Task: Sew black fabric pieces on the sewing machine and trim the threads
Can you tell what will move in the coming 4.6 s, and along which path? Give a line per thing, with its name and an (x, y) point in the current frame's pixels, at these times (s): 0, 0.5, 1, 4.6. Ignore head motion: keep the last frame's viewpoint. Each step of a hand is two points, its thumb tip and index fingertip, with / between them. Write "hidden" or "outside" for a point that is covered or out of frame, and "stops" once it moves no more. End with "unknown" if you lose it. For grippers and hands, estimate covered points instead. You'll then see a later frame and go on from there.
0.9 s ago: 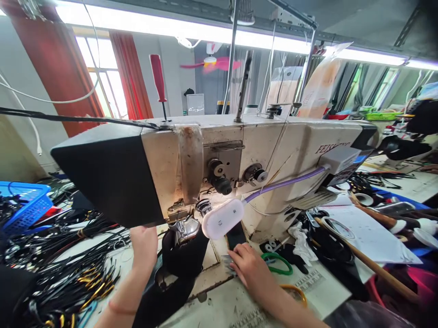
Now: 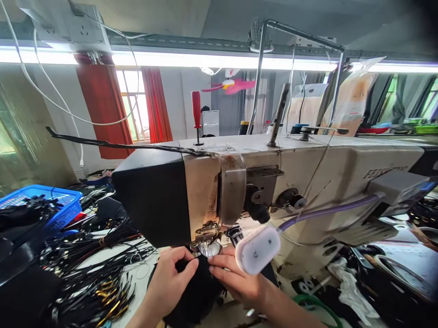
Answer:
black fabric piece: (194, 293) (201, 285) (201, 284) (202, 288)
left hand: (196, 257)/(193, 269) (198, 251)/(199, 257) (196, 250)/(194, 263) (165, 261)/(161, 260)
right hand: (219, 275)/(209, 271) (217, 277)/(208, 274) (210, 271)/(204, 275) (220, 246)/(212, 240)

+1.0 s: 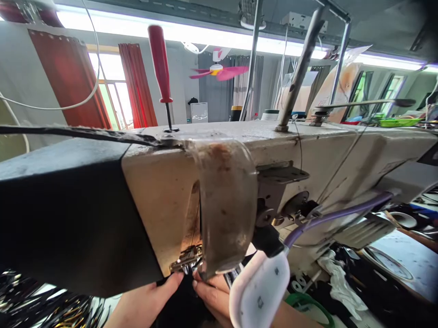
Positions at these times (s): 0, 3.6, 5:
black fabric piece: (186, 308) (187, 313) (182, 317)
left hand: (179, 267)/(178, 282) (141, 284)/(138, 280) (169, 289)/(184, 280)
right hand: (197, 291)/(190, 295) (208, 257)/(200, 249) (207, 292)/(192, 281)

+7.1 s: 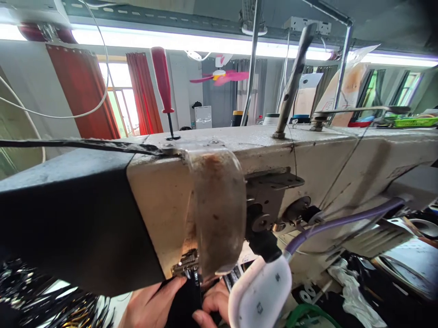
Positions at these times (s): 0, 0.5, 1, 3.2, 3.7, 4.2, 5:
black fabric piece: (187, 306) (188, 308) (187, 308) (203, 317) (205, 314) (191, 315) (185, 326)
left hand: (170, 290)/(186, 282) (168, 287)/(184, 278) (169, 284)/(174, 276) unknown

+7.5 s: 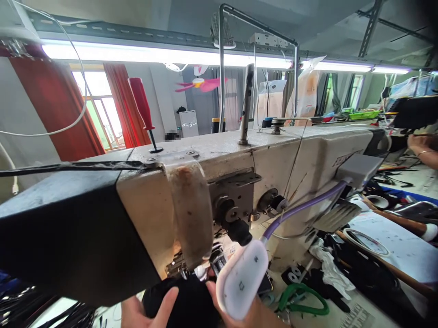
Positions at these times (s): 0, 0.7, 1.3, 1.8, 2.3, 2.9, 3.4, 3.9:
black fabric piece: (186, 303) (187, 308) (188, 309) (182, 311) (184, 315) (189, 327) (191, 311) (189, 309)
right hand: (209, 286)/(207, 284) (204, 311)/(203, 308) (216, 267)/(208, 263) (213, 248)/(196, 248) (208, 266)/(205, 250) (194, 279)/(192, 277) (207, 289)/(196, 274) (203, 297)/(194, 287)

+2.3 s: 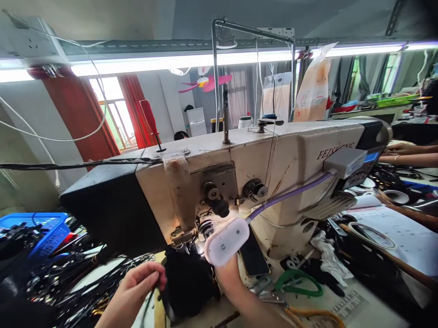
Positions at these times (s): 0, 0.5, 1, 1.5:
left hand: (160, 271)/(164, 269) (180, 267)/(184, 259) (180, 259)/(183, 259) (182, 258)/(181, 259)
right hand: (208, 247)/(206, 236) (196, 255)/(194, 254) (208, 266)/(199, 253) (205, 274)/(198, 266)

